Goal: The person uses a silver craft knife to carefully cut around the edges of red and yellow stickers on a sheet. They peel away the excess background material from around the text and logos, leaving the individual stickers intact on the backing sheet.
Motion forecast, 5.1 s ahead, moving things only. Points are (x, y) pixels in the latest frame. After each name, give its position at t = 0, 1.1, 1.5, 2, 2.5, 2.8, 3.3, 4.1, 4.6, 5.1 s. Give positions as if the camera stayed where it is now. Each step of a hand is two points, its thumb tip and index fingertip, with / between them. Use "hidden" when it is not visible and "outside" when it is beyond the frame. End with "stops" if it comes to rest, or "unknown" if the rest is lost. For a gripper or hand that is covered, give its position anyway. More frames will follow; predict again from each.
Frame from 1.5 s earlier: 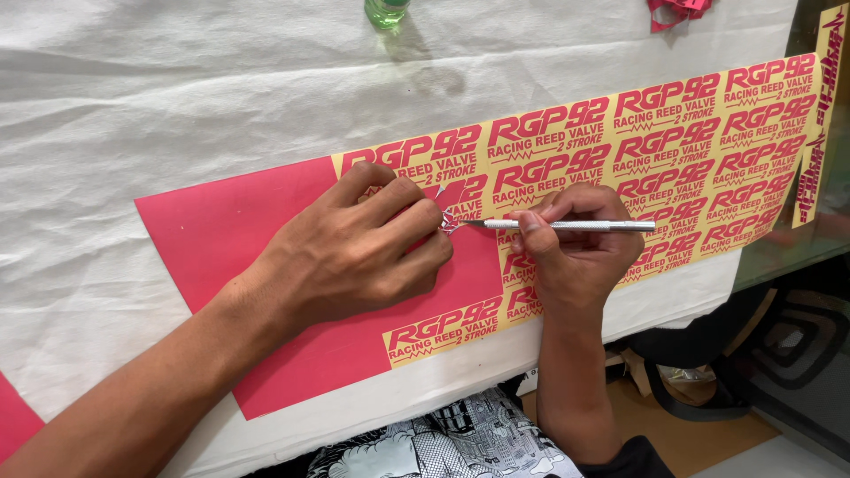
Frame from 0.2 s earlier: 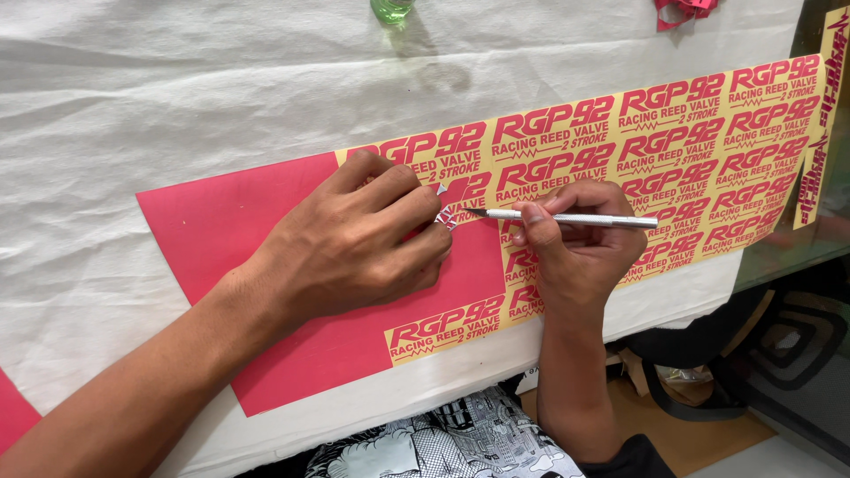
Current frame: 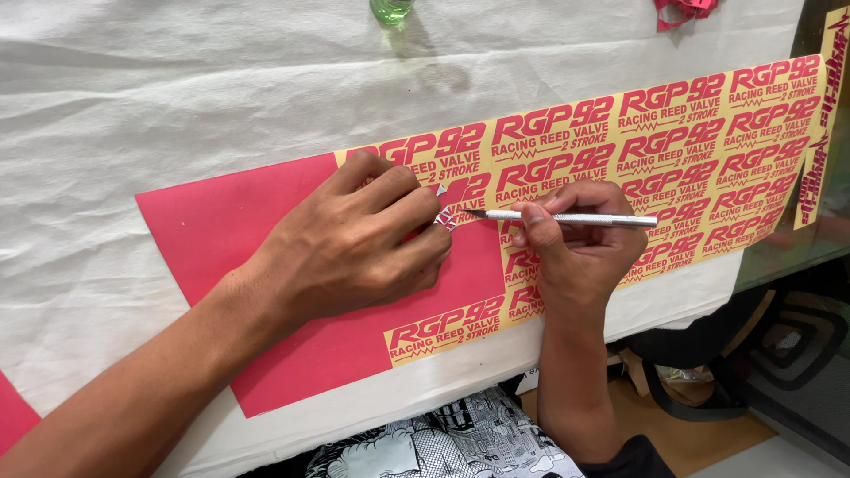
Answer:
silver craft knife: (560, 218) (562, 205) (559, 203) (554, 207) (543, 207) (588, 204) (561, 198) (566, 204) (568, 206) (559, 216)
right hand: (528, 203)/(552, 208) (535, 189)/(557, 197) (528, 190)/(550, 196) (526, 198)/(548, 203) (509, 197)/(532, 200) (572, 189)/(587, 199) (528, 182)/(554, 193) (531, 194)/(558, 197) (538, 189)/(561, 199) (525, 199)/(550, 209)

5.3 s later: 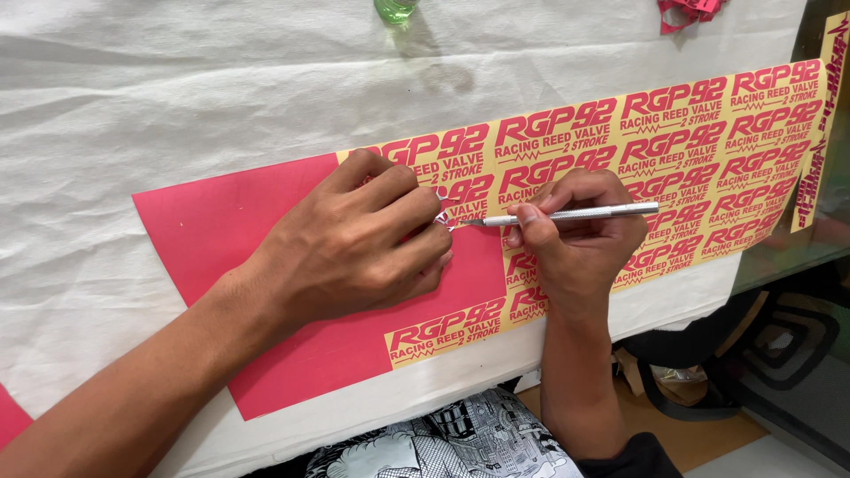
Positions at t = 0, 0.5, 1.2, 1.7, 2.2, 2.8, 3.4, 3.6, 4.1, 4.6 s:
left hand: (452, 226)/(416, 244) (458, 234)/(417, 245) (449, 238)/(403, 245) (446, 237)/(401, 246) (449, 233)/(400, 239) (449, 229)/(401, 236) (448, 230)/(398, 236) stops
right hand: (523, 199)/(550, 209) (539, 199)/(567, 209) (539, 196)/(564, 205) (532, 180)/(555, 194) (515, 193)/(541, 204) (518, 193)/(544, 201) (532, 184)/(554, 195) (519, 196)/(542, 207) (513, 200)/(539, 211) (509, 198)/(534, 209)

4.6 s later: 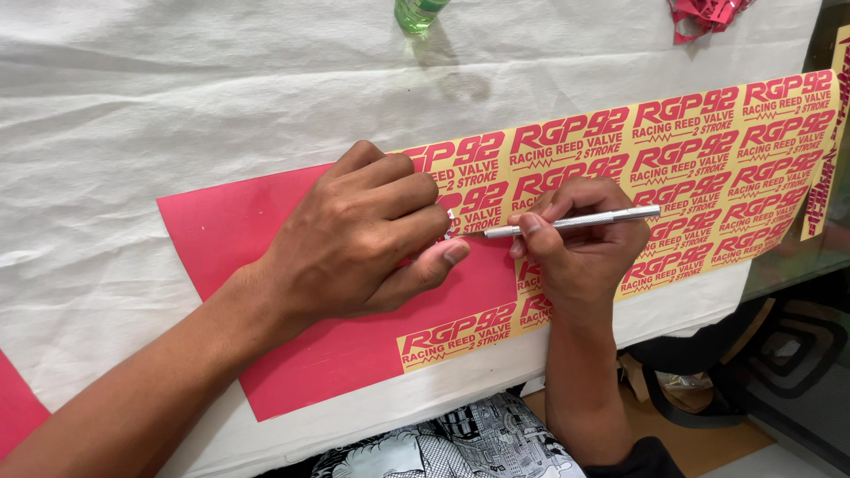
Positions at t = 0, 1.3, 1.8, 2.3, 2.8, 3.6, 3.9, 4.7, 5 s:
silver craft knife: (562, 223) (557, 224) (555, 225) (557, 222) (554, 220) (555, 220) (561, 218) (552, 208) (553, 216)

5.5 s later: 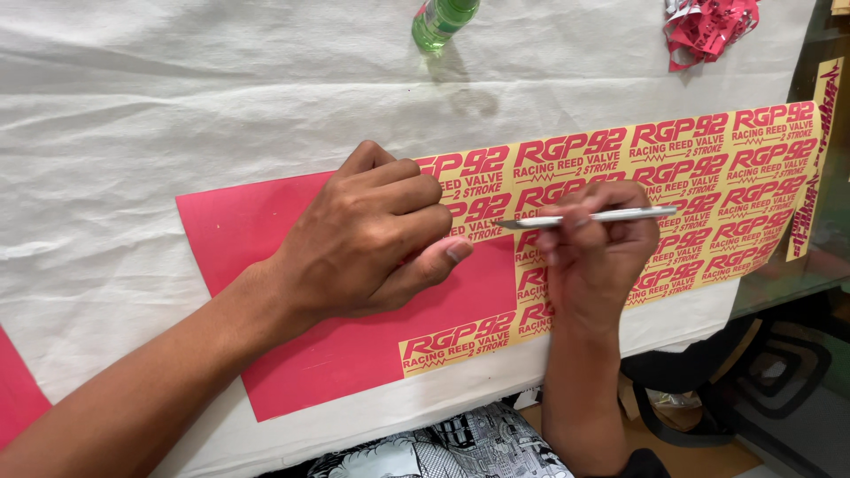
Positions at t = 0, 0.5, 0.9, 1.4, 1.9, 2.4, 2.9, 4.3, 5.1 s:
silver craft knife: (586, 218) (556, 234) (544, 237) (545, 237) (545, 237) (548, 236) (545, 238) (539, 223) (540, 228)
right hand: (572, 202)/(586, 212) (528, 217)/(552, 229) (510, 221)/(532, 234) (511, 223)/(533, 233) (511, 221)/(536, 232) (514, 218)/(540, 232) (511, 222)/(536, 233) (511, 215)/(532, 216) (512, 216)/(534, 221)

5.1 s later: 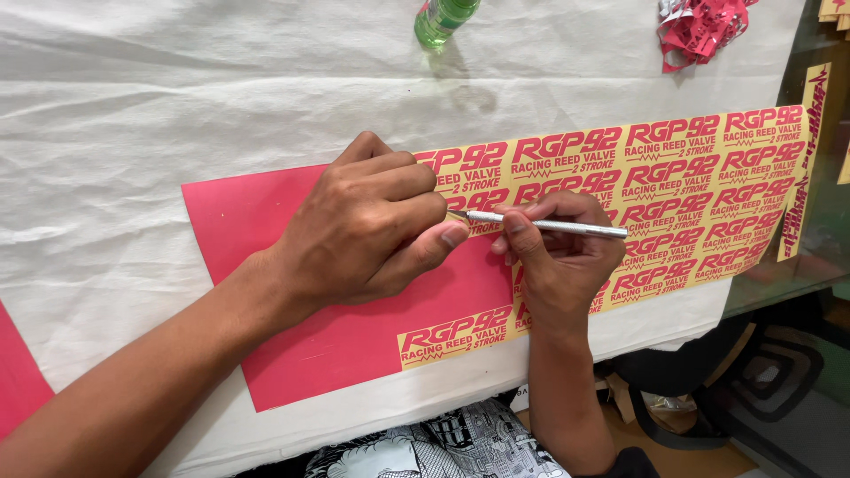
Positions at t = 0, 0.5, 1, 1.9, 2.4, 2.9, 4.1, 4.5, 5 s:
right hand: (511, 212)/(532, 217) (506, 210)/(530, 215) (506, 207)/(527, 214) (508, 207)/(532, 215) (496, 216)/(515, 217) (510, 208)/(532, 215) (507, 213)/(528, 217) (501, 214)/(520, 218) (512, 210)/(531, 217)

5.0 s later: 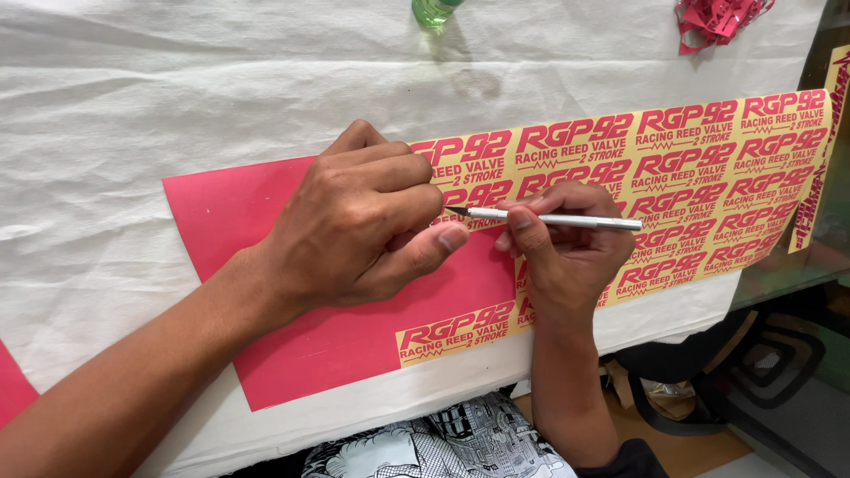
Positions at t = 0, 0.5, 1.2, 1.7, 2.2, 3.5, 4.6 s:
silver craft knife: (543, 218) (546, 215) (542, 196) (532, 221) (536, 225) (526, 222) (540, 243)
strip of excess red vinyl: hidden hidden (412, 213) (388, 239) (383, 241) (380, 240) (354, 253)
left hand: (468, 222)/(399, 234) (461, 231)/(392, 239) (424, 289)/(376, 241) (399, 324)/(339, 273) (398, 340)/(330, 278) (393, 336)/(333, 274) (376, 317)/(308, 271)
right hand: (516, 204)/(536, 211) (518, 203)/(541, 210) (520, 181)/(534, 188) (506, 206)/(524, 214) (506, 209)/(527, 219) (500, 210)/(520, 217) (516, 223)/(538, 233)

